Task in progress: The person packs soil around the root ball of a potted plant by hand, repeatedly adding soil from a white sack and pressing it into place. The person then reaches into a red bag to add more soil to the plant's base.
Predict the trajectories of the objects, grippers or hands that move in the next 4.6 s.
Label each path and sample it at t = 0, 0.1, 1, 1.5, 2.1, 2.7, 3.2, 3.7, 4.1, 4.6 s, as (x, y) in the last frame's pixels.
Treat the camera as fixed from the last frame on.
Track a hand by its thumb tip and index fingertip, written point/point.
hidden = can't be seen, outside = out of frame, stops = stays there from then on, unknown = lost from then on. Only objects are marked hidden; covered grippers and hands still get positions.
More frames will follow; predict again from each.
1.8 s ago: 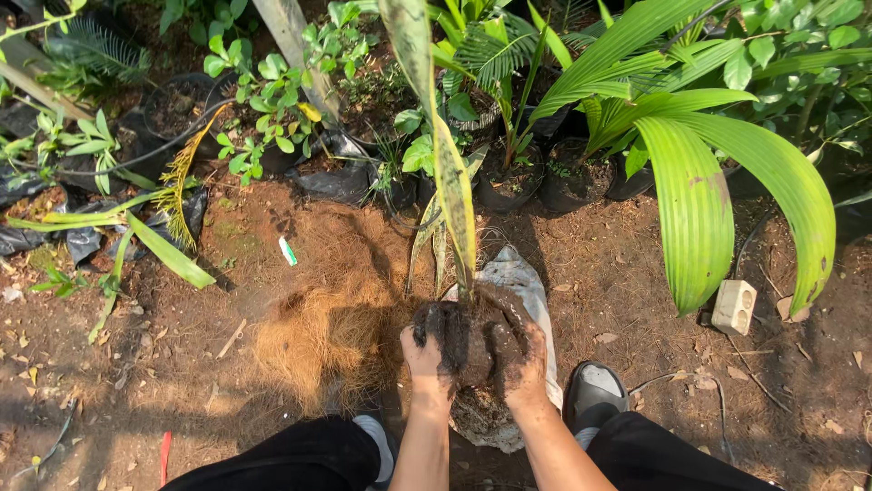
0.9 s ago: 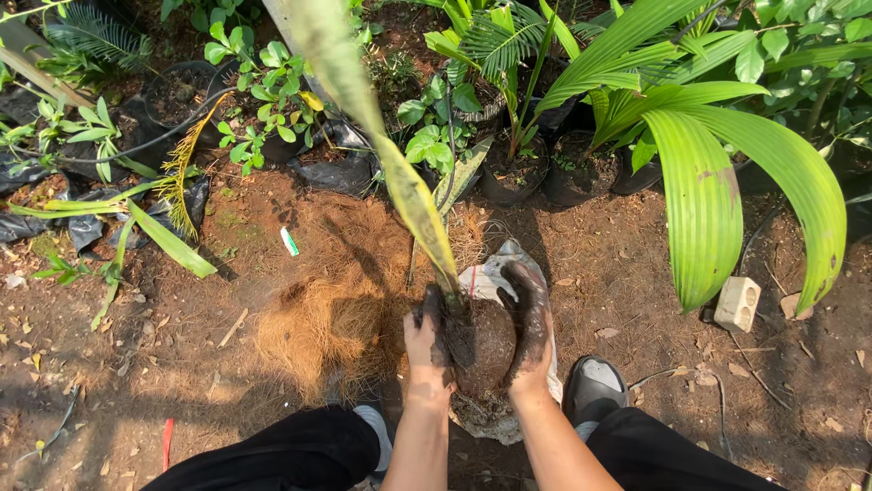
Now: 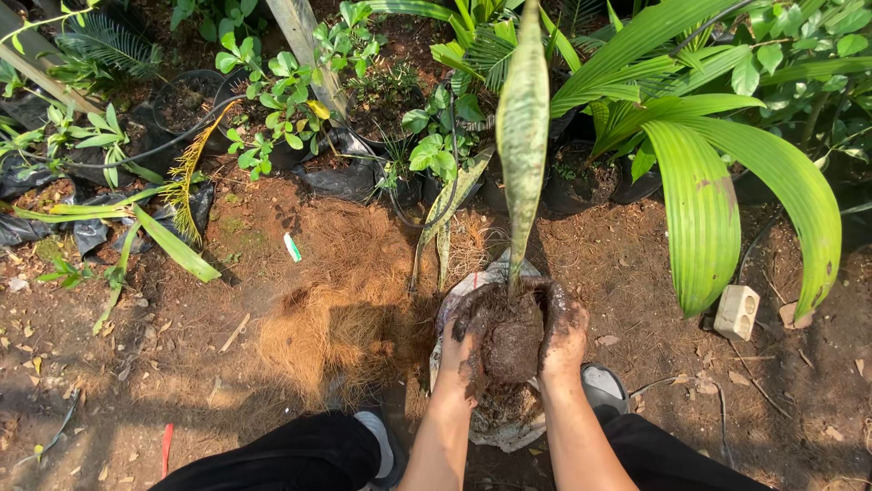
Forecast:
snake plant with soil root ball: (511, 334) (504, 329) (518, 312) (504, 328) (500, 313) (477, 328) (482, 329) (484, 335) (483, 329) (478, 341)
left hand: (479, 300)/(484, 289) (472, 301)/(474, 286) (446, 332)/(460, 290) (481, 321)/(481, 299) (445, 304)/(464, 292) (438, 304)/(453, 302) (454, 313)/(461, 294) (450, 304)/(460, 299) (446, 304)/(455, 297) (450, 313)/(457, 305)
right hand: (568, 292)/(560, 280) (549, 299)/(546, 281) (525, 304)/(520, 276) (538, 292)/(535, 264) (524, 320)/(516, 300) (493, 329)/(500, 282) (510, 313)/(506, 292) (505, 302)/(494, 285) (498, 306)/(502, 291) (505, 323)/(514, 302)

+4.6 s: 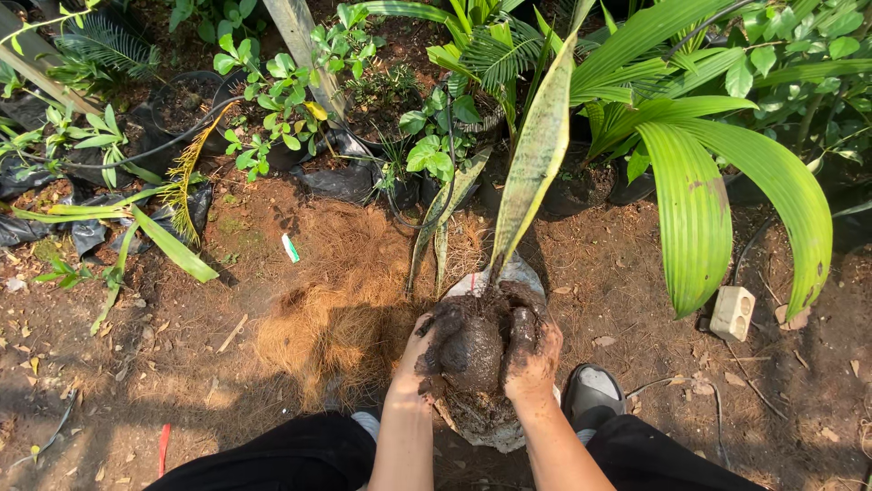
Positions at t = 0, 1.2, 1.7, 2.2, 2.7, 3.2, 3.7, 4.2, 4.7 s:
snake plant with soil root ball: (476, 341) (482, 335) (475, 323) (481, 320) (464, 336) (460, 341) (442, 325) (444, 323) (449, 326)
white soil sack: (492, 376) (492, 376) (492, 376) (492, 376) (492, 376) (492, 376) (492, 376) (495, 351) (495, 354)
left hand: (448, 313)/(454, 305) (468, 330)/(465, 300) (472, 316)/(472, 312) (439, 300)/(451, 301) (438, 299)/(462, 289) (443, 301)/(456, 301) (428, 300)/(432, 294) (438, 293)/(441, 281) (444, 295)/(450, 282)
right hand: (502, 324)/(511, 303) (535, 297)/(517, 293) (498, 317)/(507, 289) (520, 308)/(524, 288) (516, 315)/(505, 296) (519, 332)/(496, 297) (493, 340)/(489, 339) (502, 308)/(494, 280) (501, 345)/(500, 327)

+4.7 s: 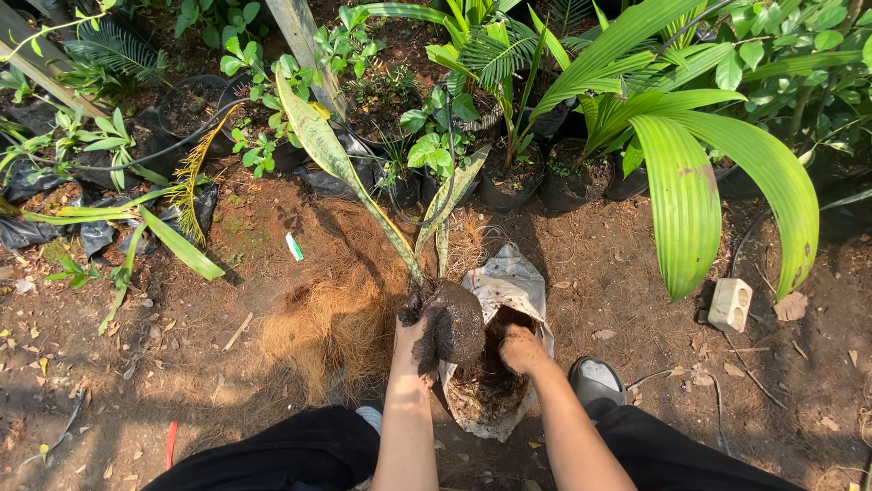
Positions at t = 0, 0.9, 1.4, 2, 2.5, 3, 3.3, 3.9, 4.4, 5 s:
snake plant with soil root ball: (451, 321) (467, 325) (493, 324) (479, 322) (494, 313) (497, 315) (478, 318) (486, 318) (476, 309) (493, 322)
white soil sack: (496, 348) (495, 365) stops
left hand: (446, 291)/(451, 278) (427, 277)/(430, 290) (500, 305)/(491, 288) (454, 295)/(462, 292) (482, 303)/(483, 282) (478, 294)/(484, 299) (442, 295)/(447, 287) (453, 277)/(467, 262) (442, 282)/(444, 261) (482, 306)/(478, 281)
right hand: (502, 341)/(501, 323) (470, 323)/(498, 281) (539, 282)/(515, 285) (506, 303)/(507, 277) (546, 296)/(530, 287) (534, 334)/(522, 295) (458, 337)/(498, 283) (521, 313)/(528, 287) (475, 314)/(501, 273) (513, 292)/(500, 283)

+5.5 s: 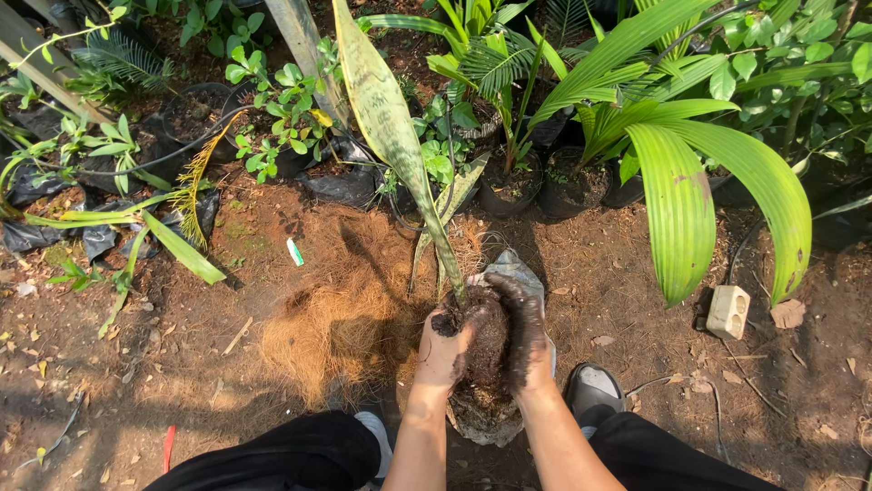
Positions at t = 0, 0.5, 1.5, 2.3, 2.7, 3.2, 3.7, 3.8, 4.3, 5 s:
snake plant with soil root ball: (480, 330) (486, 331) (481, 325) (501, 321) (483, 317) (482, 311) (490, 313) (494, 307) (493, 310) (491, 315)
left hand: (480, 313)/(484, 296) (453, 302)/(454, 309) (428, 296)/(439, 285) (485, 300)/(480, 277) (454, 300)/(455, 287) (459, 295)/(466, 285) (476, 308)/(465, 286) (489, 309)/(482, 281) (512, 344)/(479, 285) (473, 314)/(472, 285)
right hand: (533, 301)/(500, 284) (515, 302)/(500, 287) (507, 308)/(507, 281) (546, 282)/(531, 267) (502, 316)/(512, 286) (537, 289)/(511, 263) (502, 310)/(505, 289) (507, 311)/(511, 287) (544, 293)/(514, 279) (495, 303)/(493, 286)

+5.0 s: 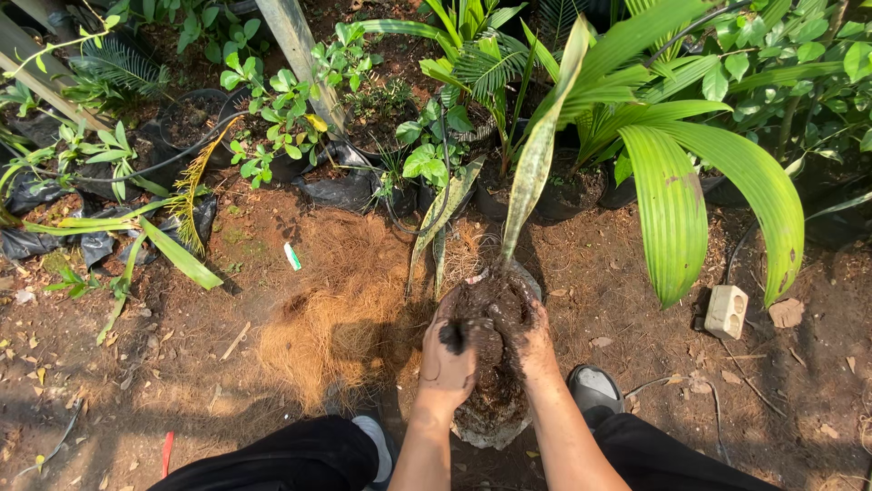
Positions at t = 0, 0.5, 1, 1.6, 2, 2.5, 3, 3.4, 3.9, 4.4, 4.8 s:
left hand: (471, 317)/(470, 288) (462, 307)/(469, 309) (492, 316)/(486, 294) (456, 313)/(460, 312) (503, 328)/(489, 294) (451, 310)/(454, 296) (494, 332)/(478, 299) (467, 308)/(480, 297) (445, 308)/(451, 297) (465, 321)/(457, 290) (460, 308)/(464, 292)
right hand: (493, 306)/(491, 289) (560, 293)/(517, 278) (513, 296)/(505, 278) (521, 302)/(500, 283) (517, 310)/(503, 287) (524, 295)/(499, 281) (521, 298)/(505, 284) (507, 307)/(496, 286) (528, 292)/(507, 276) (514, 308)/(499, 285) (542, 299)/(525, 287)

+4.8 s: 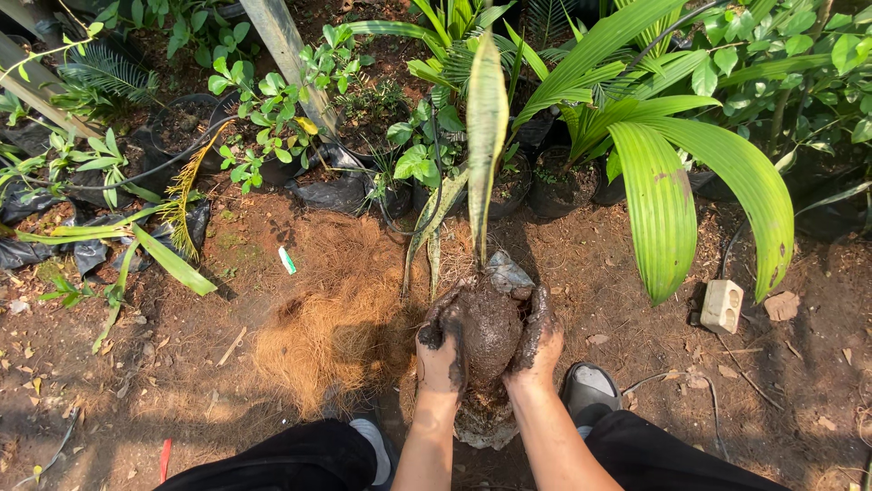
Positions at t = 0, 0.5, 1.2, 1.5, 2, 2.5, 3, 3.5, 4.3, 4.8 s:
left hand: (456, 308)/(460, 293) (410, 321)/(418, 297) (448, 323)/(445, 317) (483, 331)/(463, 299) (460, 311)/(465, 299) (483, 321)/(471, 290) (445, 309)/(450, 299) (457, 320)/(451, 287) (445, 309)/(443, 293) (469, 316)/(451, 282)
right hand: (538, 297)/(521, 286) (524, 295)/(489, 285) (501, 294)/(482, 290) (518, 298)/(504, 288) (532, 281)/(494, 277) (499, 301)/(486, 288) (532, 286)/(493, 267) (497, 301)/(483, 289) (514, 289)/(495, 275) (516, 306)/(503, 289)

